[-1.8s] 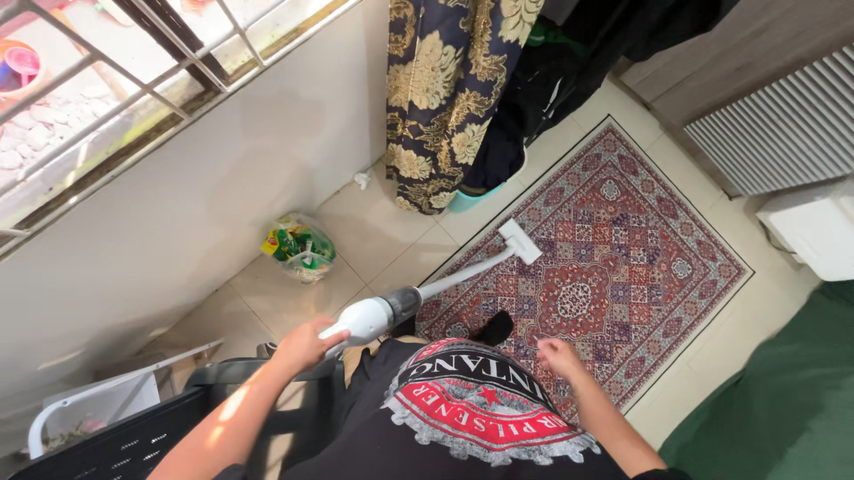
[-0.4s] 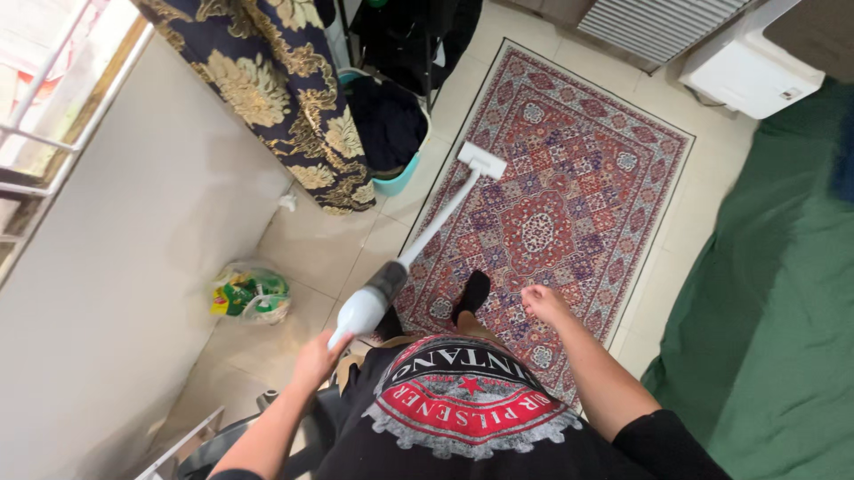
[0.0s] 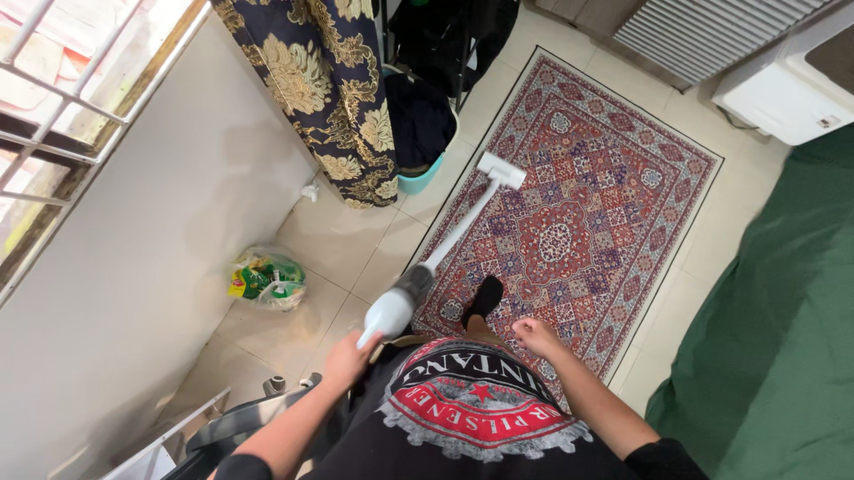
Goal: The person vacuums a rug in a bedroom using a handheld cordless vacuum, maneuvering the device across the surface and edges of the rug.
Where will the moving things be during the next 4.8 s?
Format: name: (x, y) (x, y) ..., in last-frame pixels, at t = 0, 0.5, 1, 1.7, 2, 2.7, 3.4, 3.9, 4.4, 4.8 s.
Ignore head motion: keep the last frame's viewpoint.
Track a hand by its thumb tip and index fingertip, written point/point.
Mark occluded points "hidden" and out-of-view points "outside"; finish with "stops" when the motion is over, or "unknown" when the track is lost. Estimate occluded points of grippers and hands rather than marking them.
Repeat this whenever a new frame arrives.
white cordless stick vacuum: (415, 281) (511, 177) (470, 211) (480, 196) (529, 156) (417, 238) (439, 200) (597, 170) (610, 211) (598, 223)
left hand: (379, 336)/(362, 349) (504, 219)/(491, 233) (449, 264)/(430, 268) (463, 241)/(441, 246) (521, 199)/(498, 208) (379, 283)/(368, 288) (401, 234)/(378, 234) (592, 214)/(573, 229) (593, 253)/(585, 267) (573, 283)/(557, 283)
right hand: (508, 322)/(508, 323) (505, 289)/(506, 275) (459, 289)/(453, 276) (462, 300)/(453, 286) (512, 297)/(505, 283) (442, 304)/(437, 294) (455, 305)/(448, 296) (564, 252)/(569, 246) (571, 301)/(589, 288) (548, 302)/(544, 295)

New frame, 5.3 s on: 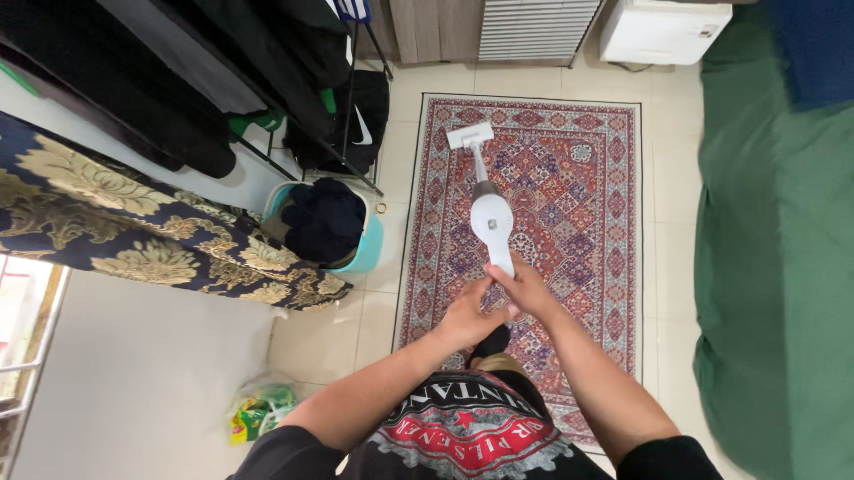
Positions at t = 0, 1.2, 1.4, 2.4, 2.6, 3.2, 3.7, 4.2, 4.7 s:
white cordless stick vacuum: (486, 195) (519, 317) (518, 289) (535, 226) (544, 291) (546, 310) (591, 250) (652, 214) (689, 167)
left hand: (514, 312)/(495, 274) (520, 421)/(513, 399) (511, 379)/(513, 362) (520, 371)/(515, 343) (536, 401)/(532, 372) (522, 413)/(526, 379) (582, 354)/(576, 321) (679, 319)/(649, 286) (742, 255)/(716, 202)
right hand: (492, 270)/(490, 267) (536, 422)/(511, 417) (528, 370)/(505, 367) (529, 300)/(538, 287) (539, 384)/(540, 367) (535, 395)/(506, 386) (579, 320)/(564, 312) (664, 282)/(642, 278) (716, 236)/(698, 245)

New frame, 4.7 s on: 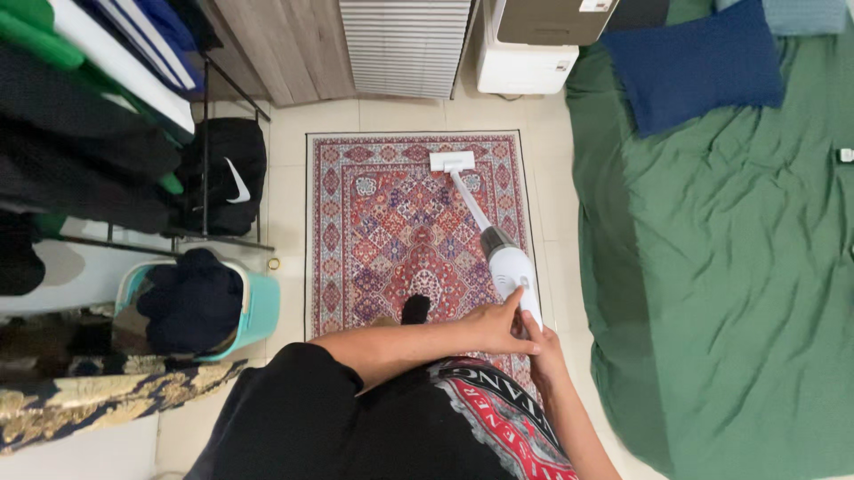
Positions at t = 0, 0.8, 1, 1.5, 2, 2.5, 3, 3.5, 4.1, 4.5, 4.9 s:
white cordless stick vacuum: (496, 243) (545, 289) (572, 354) (559, 394) (585, 255) (599, 204) (684, 337) (761, 336) (575, 246) (543, 315) (464, 371)
left hand: (533, 354)/(516, 287) (586, 379)/(579, 353) (619, 458)/(610, 439) outside (600, 360)/(591, 341) (619, 343)/(603, 322) (676, 365)/(653, 345) (548, 378)/(555, 346) (517, 463)/(500, 473) (595, 393)/(556, 381) (472, 455)/(445, 436)
right hand: (528, 315)/(516, 323) (587, 376)/(585, 388) (628, 466)/(622, 475) outside (623, 327)/(605, 330) (628, 264)/(609, 269) (793, 442)/(763, 444) outside (634, 276)/(610, 285) (587, 369)/(567, 389) (486, 425)/(455, 448)

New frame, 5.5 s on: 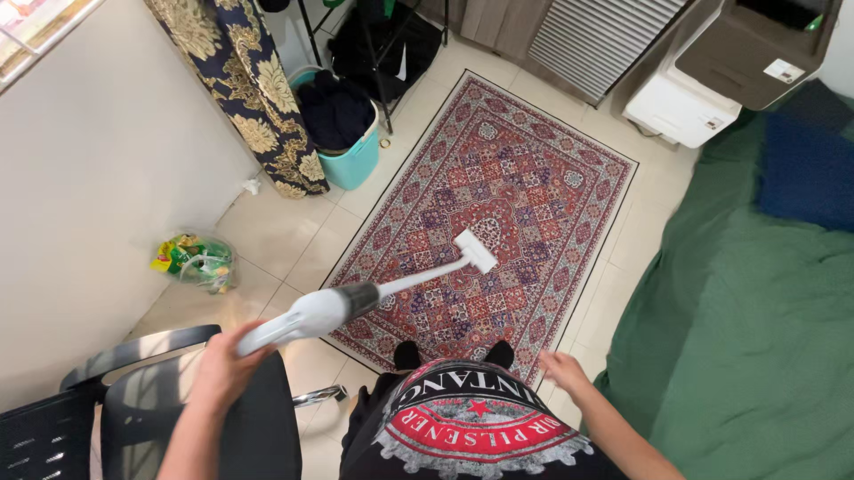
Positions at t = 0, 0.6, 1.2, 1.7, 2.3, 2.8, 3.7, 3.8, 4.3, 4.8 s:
white cordless stick vacuum: (356, 300) (416, 273) (434, 251) (309, 354) (398, 284) (401, 254) (370, 216) (392, 190) (442, 96) (341, 147)
left hand: (273, 348)/(261, 324) (354, 323)/(353, 289) (381, 295)/(384, 262) (218, 435)/(210, 393) (372, 352)/(353, 326) (375, 318)/(364, 286) (331, 278)/(320, 247) (356, 248)/(345, 217) (420, 148)/(412, 118) (288, 205)/(288, 172)
right hand: (539, 347)/(536, 355) (545, 376)/(544, 385) (554, 406)/(553, 417) (549, 342)/(552, 351) (557, 352)/(559, 359) (563, 410)/(564, 420) (525, 314)/(529, 327) (533, 311)/(536, 325) (538, 218)/(540, 229) (491, 217)/(496, 229)

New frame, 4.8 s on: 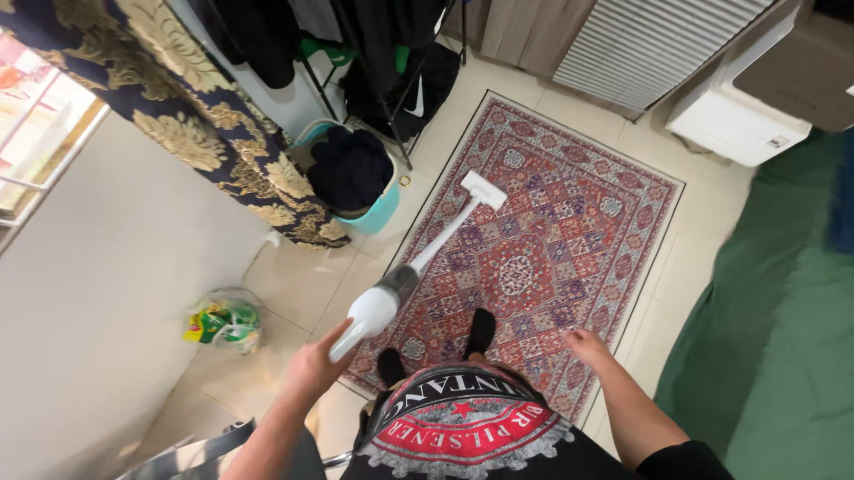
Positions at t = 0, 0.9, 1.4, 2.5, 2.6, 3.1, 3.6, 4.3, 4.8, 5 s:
white cordless stick vacuum: (399, 283) (429, 271) (513, 166) (491, 346) (482, 377) outside (476, 439) (500, 427) outside outside
left hand: (351, 357)/(348, 319) (409, 344)/(393, 316) (508, 222)/(484, 197) (491, 428)/(467, 450) (482, 456)/(455, 478) outside (469, 476)/outside (481, 424)/(471, 426) (476, 474)/(464, 471) (483, 464)/(471, 461)
right hand: (556, 328)/(560, 334) (550, 353)/(553, 361) (606, 343)/(606, 346) (468, 438)/(480, 439) outside outside outside outside outside outside

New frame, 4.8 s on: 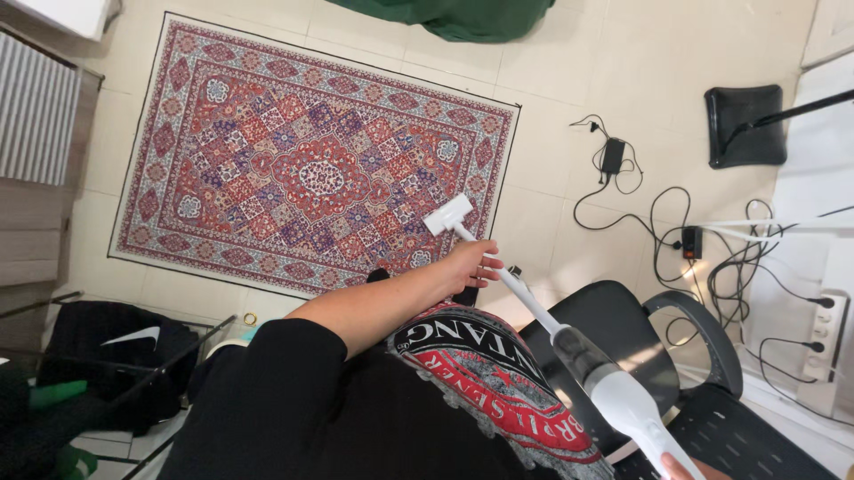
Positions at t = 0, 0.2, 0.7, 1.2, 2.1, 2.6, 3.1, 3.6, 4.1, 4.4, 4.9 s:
white cordless stick vacuum: (579, 352) (552, 320) (437, 171) (455, 185) (495, 325) (527, 215) (495, 315) (526, 231) (572, 285) (585, 210) (518, 93)
left hand: (493, 245)/(495, 254) (482, 241)/(484, 250) (403, 250)/(415, 257) (424, 238)/(434, 247) (473, 247)/(474, 259) (409, 230)/(418, 237) (436, 248)/(439, 253) (424, 237)/(430, 248) (421, 234)/(423, 241) (421, 233)/(423, 236) (403, 265)/(412, 268)
right hand: (655, 441)/(655, 432) (621, 410)/(624, 422) (496, 214)/(512, 213) (510, 238)/(531, 236) (501, 412)/(486, 438) (547, 280)/(534, 306) (522, 394)/(505, 416) (541, 300)/(521, 323) (623, 365)/(617, 397) (665, 272)/(683, 303) (601, 110)/(641, 111)

